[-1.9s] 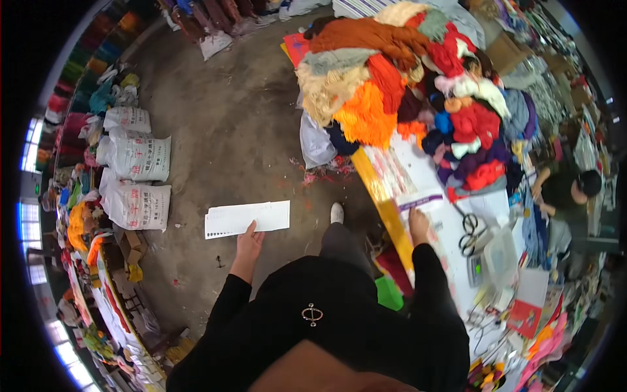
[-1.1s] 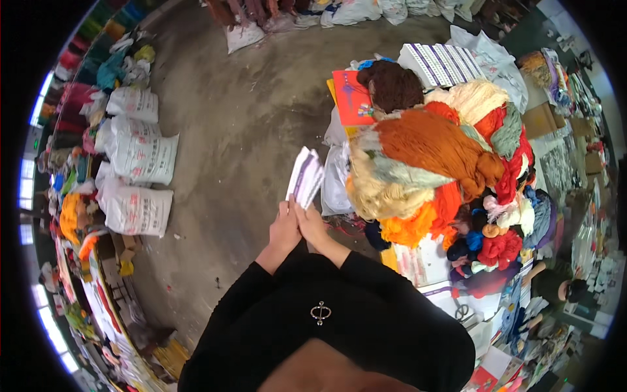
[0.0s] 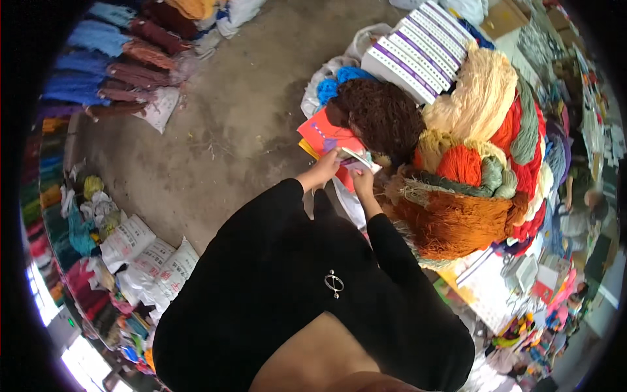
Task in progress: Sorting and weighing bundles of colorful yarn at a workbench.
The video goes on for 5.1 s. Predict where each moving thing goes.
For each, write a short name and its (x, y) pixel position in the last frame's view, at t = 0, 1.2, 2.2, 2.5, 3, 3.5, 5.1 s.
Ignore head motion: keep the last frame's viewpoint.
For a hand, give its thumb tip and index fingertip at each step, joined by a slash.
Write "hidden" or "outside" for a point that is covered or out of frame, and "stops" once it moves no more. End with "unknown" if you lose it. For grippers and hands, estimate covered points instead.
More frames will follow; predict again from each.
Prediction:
bunch of white and purple thread cards: (359, 161) (363, 68) (365, 1) outside outside outside (438, 32)
left hand: (337, 160)/(341, 149) (345, 67)/(351, 69) outside outside outside outside (424, 19)/(426, 23)
right hand: (351, 169)/(355, 170) (354, 70)/(354, 71) (448, 37)/(447, 42) (444, 47)/(445, 50) (442, 49)/(447, 58) (447, 39)/(444, 42) (480, 86)/(486, 83)

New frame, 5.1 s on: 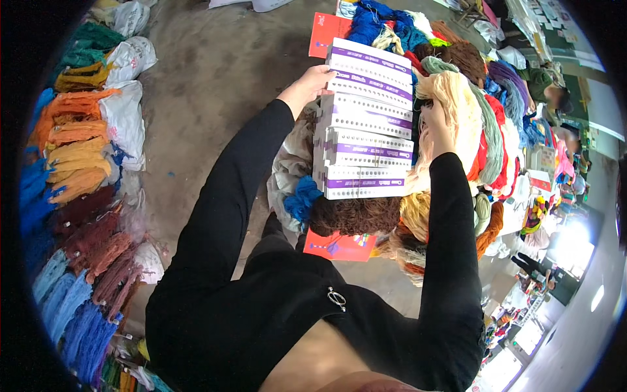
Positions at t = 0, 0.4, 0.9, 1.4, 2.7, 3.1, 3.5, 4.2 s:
bunch of white and purple thread cards: (370, 85) (382, 88) (386, 88) (386, 88) hidden hidden hidden hidden
left hand: (344, 72)/(347, 73) (350, 81)/(340, 70) (329, 91)/(316, 80) (260, 252)/(261, 256) (443, 256)/(440, 254) (458, 233)/(461, 224) stops
right hand: (432, 109)/(437, 97) (428, 120)/(430, 108) (395, 195)/(397, 182) (357, 292)/(356, 289) (424, 306)/(422, 304) (460, 272)/(458, 272) (487, 228)/(491, 226) (485, 226)/(490, 225)

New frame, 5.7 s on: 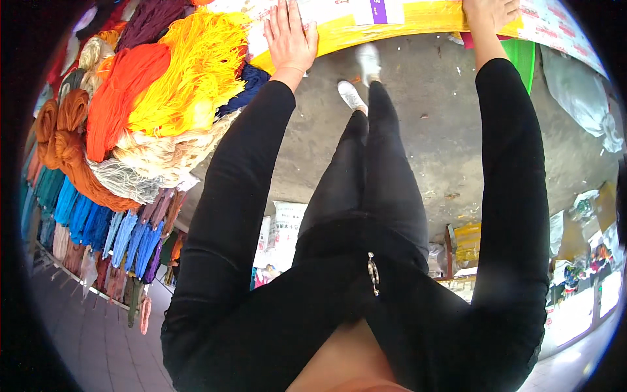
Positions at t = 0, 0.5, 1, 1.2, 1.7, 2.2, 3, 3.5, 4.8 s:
stool with red cushion: (468, 40) (468, 40) hidden hidden hidden (466, 52) (463, 104) (433, 77) (433, 77)
left hand: (313, 23)/outside (318, 24)/(294, 1) (316, 26)/(295, 2) (314, 30)/(294, 6) (305, 33)/(286, 9) (303, 28)/(284, 6) (313, 28)/(295, 6) (376, 110)/(372, 100) (358, 45)/(357, 56)
right hand: outside outside outside (496, 3)/(521, 8) (474, 28)/(461, 16) (474, 96)/(470, 93) (451, 100)/(467, 91) (476, 109)/(470, 102) (527, 59)/(524, 57)

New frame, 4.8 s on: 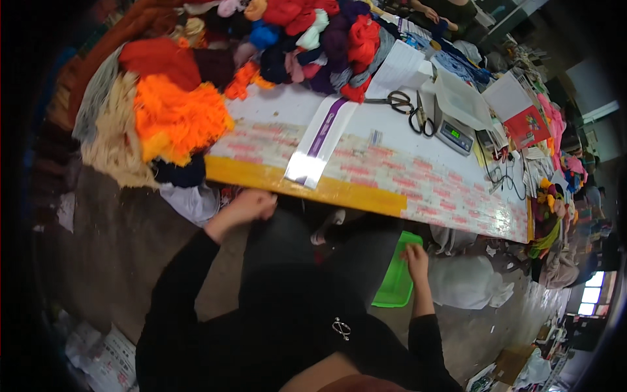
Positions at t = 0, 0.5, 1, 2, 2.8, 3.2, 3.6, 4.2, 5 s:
stack of white and purple thread cards: (321, 140) (327, 148) (346, 123) (351, 160) stops
small white box: (423, 73) (423, 73) (423, 73) (423, 73) (423, 73) (422, 69) (422, 67) (413, 80) (418, 80)
left hand: (274, 199)/(267, 210) (320, 127)/(316, 134) (322, 140)/(322, 134) (382, 87)/(382, 83) (380, 99)/(378, 94) (388, 102)/(384, 93) (396, 66)/(395, 62) (383, 50)/(384, 46) (420, 110)/(422, 104)
right hand: (406, 247)/(404, 247) (351, 145)/(353, 142) (340, 152)/(343, 140) (383, 127)/(388, 122) (390, 106)/(393, 97) (411, 90)/(420, 82) (407, 84)/(414, 75) (403, 93)/(413, 86) (469, 150)/(473, 149)

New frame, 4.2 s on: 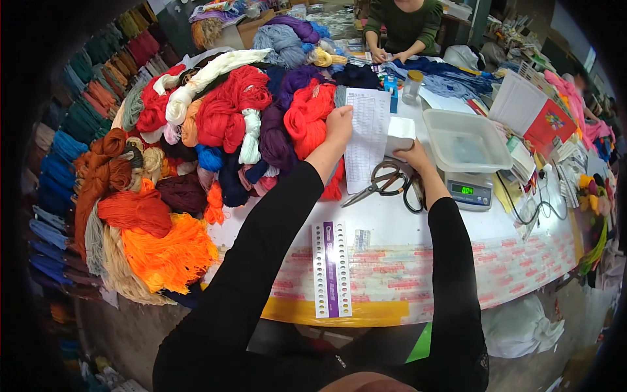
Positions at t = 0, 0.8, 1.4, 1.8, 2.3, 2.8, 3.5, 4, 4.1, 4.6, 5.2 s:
stack of white and purple thread cards: (331, 269) (331, 269) (331, 269) (331, 269) (331, 269) (331, 269) (331, 269) (323, 273) (321, 276) (308, 278) (312, 264)
printed paper sheet: (366, 132) (372, 135) (372, 135) (372, 135) (381, 128) (361, 125) stops
translucent plastic tray: (465, 140) (465, 140) (465, 140) (465, 140) (468, 151) (475, 151) (473, 156) stops
left hand: (350, 112)/(351, 106) (411, 179)/(414, 168) (424, 212)/(431, 200) (439, 210)/(439, 188) (374, 132)/(375, 127) (350, 107)/(349, 101) (318, 196)/(320, 184) (313, 272)/(316, 260) (311, 276)/(314, 263) (297, 296)/(284, 270) (273, 272)/(277, 265)
right hand: (396, 152)/(407, 137) (490, 197)/(494, 192) (490, 197)/(493, 190) (486, 198)/(489, 192) (485, 184)/(489, 173) (476, 179)/(480, 170) (371, 270)/(372, 253) (339, 279)/(353, 258) (337, 277)/(351, 255) (313, 295)/(319, 279) (314, 288)/(318, 278)

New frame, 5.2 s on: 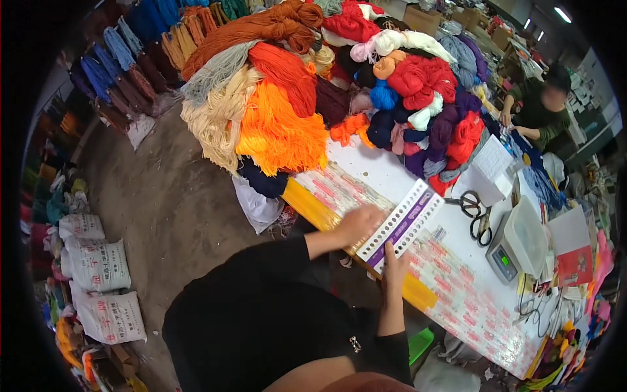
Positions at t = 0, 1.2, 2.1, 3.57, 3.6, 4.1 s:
stack of white and purple thread cards: (402, 225) (408, 237) stops
knotted rust-brown yarn skein: (253, 37) (279, 15) (345, 221) (357, 252) (358, 251) (339, 258)
rust-brown yarn skein: (245, 25) (255, 8) (193, 11) (264, 75) stops
left hand: (378, 211)/(380, 208) (255, 55)/(235, 13) (214, 26)/(176, 26) (304, 113)/(315, 90) (313, 162)/(336, 136) (340, 244)/(350, 219)
right hand: (391, 244)/(394, 239) (376, 246)/(392, 220) (323, 245)/(346, 220) (344, 273)/(326, 252) (344, 272)/(327, 252) (351, 262)/(364, 234)

